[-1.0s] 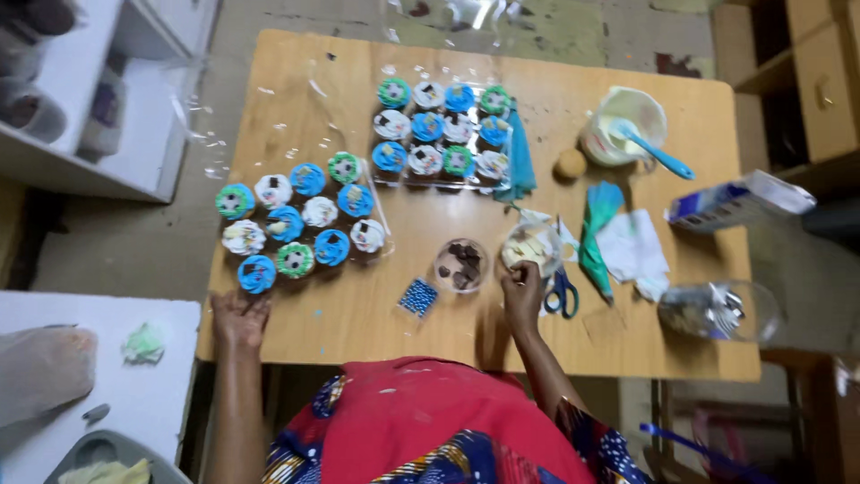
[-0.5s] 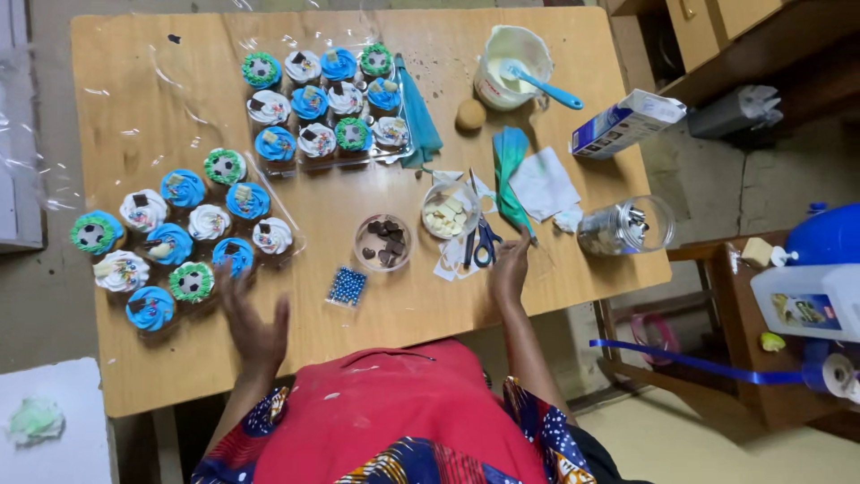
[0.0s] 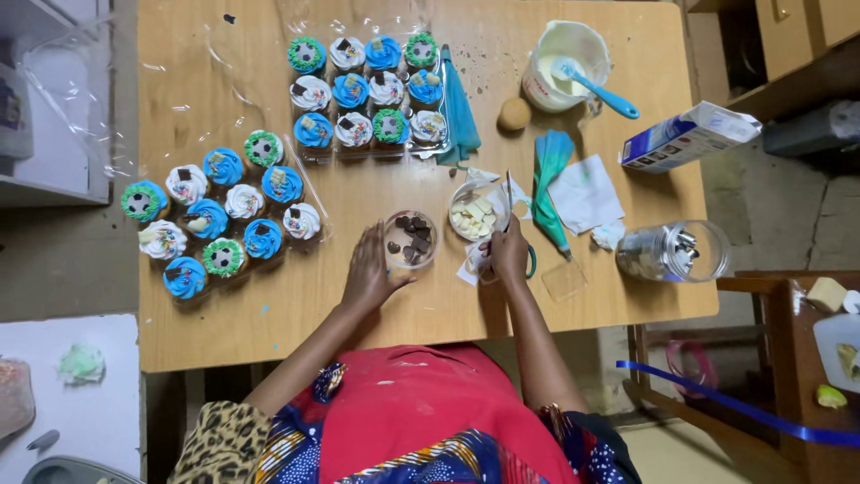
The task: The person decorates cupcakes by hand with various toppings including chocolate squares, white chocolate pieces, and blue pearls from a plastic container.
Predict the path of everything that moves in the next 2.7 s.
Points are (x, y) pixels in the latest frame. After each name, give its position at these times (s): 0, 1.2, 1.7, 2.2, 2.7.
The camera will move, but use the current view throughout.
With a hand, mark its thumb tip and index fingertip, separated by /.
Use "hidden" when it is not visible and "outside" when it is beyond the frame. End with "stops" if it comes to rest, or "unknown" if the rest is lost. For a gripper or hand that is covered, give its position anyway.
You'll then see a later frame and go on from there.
small plastic container of blue pearls: hidden (341, 293) (332, 281) (343, 296) (309, 302)
small clear plastic lid: (564, 278) (575, 282) (511, 271) (331, 303) (287, 321)
round tub of white chocolate pieces: (477, 211) (408, 240) stops
left hand: (416, 282)/(379, 223) (351, 305)/(327, 264) (350, 302)/(321, 252) (376, 329)/(321, 256) (309, 300)/(294, 271)
right hand: (496, 226)/(510, 213) (530, 275)/(565, 262) (518, 278)/(538, 256) (372, 280)/(377, 253) (333, 308)/(322, 263)

